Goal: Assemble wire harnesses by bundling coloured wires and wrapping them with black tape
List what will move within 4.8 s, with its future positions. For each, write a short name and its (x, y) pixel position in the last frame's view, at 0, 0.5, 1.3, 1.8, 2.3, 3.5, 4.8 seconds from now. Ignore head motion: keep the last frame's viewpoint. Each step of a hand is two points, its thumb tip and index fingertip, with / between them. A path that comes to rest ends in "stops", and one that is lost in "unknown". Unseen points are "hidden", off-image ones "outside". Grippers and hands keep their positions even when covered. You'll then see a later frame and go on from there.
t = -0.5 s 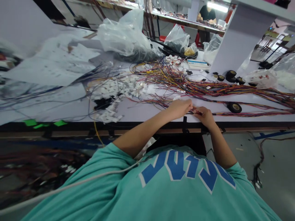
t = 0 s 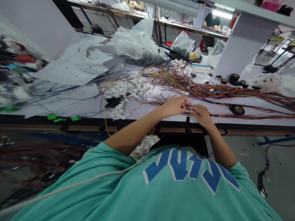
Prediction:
left hand: (182, 109)/(187, 106) (179, 110)/(176, 112) (170, 110)/(174, 107) (167, 103)/(165, 105) (163, 96)/(162, 98) (163, 92)/(162, 93) (194, 110)/(195, 107)
right hand: (189, 111)/(188, 111) (204, 104)/(205, 108) (218, 105)/(217, 111) (220, 105)/(218, 111) (215, 99)/(213, 106) (198, 110)/(197, 110) (198, 112)/(200, 110)

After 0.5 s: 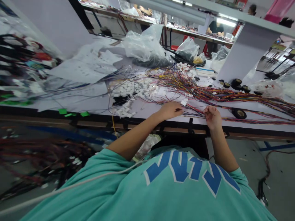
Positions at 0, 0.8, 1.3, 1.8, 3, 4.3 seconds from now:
left hand: (182, 111)/(179, 113) (174, 110)/(177, 108) (172, 104)/(169, 106) (169, 97)/(167, 98) (168, 93)/(167, 94) (197, 112)/(197, 109)
right hand: (207, 106)/(208, 111) (221, 108)/(219, 114) (223, 108)/(220, 114) (218, 101)/(215, 108) (201, 111)/(199, 111) (201, 113)/(203, 112)

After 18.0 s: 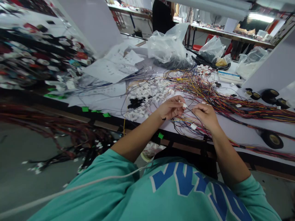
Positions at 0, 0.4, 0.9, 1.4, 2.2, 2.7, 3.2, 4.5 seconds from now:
bundle of coloured wires: (205, 132) (205, 132) (205, 133) (206, 133) (212, 135) (224, 146) (219, 137) (218, 142)
small white connector: (184, 106) (185, 106) (186, 108) (182, 99) (213, 111) (245, 124) (176, 148) (210, 123)
left hand: (185, 105)/(182, 103) (186, 106)/(182, 104) (190, 111)/(186, 107) (184, 99)/(178, 97) (199, 108)/(198, 107) (236, 138)/(227, 139) (188, 158)/(191, 162) (212, 139)/(214, 136)
right hand: (193, 110)/(193, 116) (194, 111)/(196, 115) (191, 113)/(193, 117) (190, 114)/(188, 115) (207, 123)/(204, 126) (243, 132)/(233, 115) (233, 141)/(229, 138) (212, 137)/(209, 133)

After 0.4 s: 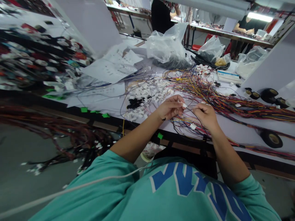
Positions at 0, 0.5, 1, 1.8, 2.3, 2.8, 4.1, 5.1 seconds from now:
bundle of coloured wires: (205, 132) (205, 132) (206, 133) (212, 134) (224, 146) (219, 136) (218, 141) (223, 140)
small white connector: (184, 106) (185, 108) (182, 99) (212, 111) (245, 124) (175, 148) (209, 123) (232, 124)
left hand: (185, 106)/(182, 103) (190, 111)/(185, 107) (184, 99)/(178, 97) (198, 108)/(198, 107) (235, 137)/(226, 139) (188, 158)/(191, 162) (211, 138)/(214, 136) (220, 134)/(218, 140)
right hand: (194, 111)/(196, 115) (191, 113)/(193, 117) (190, 114)/(188, 115) (207, 123)/(204, 126) (243, 132)/(232, 115) (233, 140)/(229, 137) (212, 137)/(208, 133) (235, 126)/(230, 118)

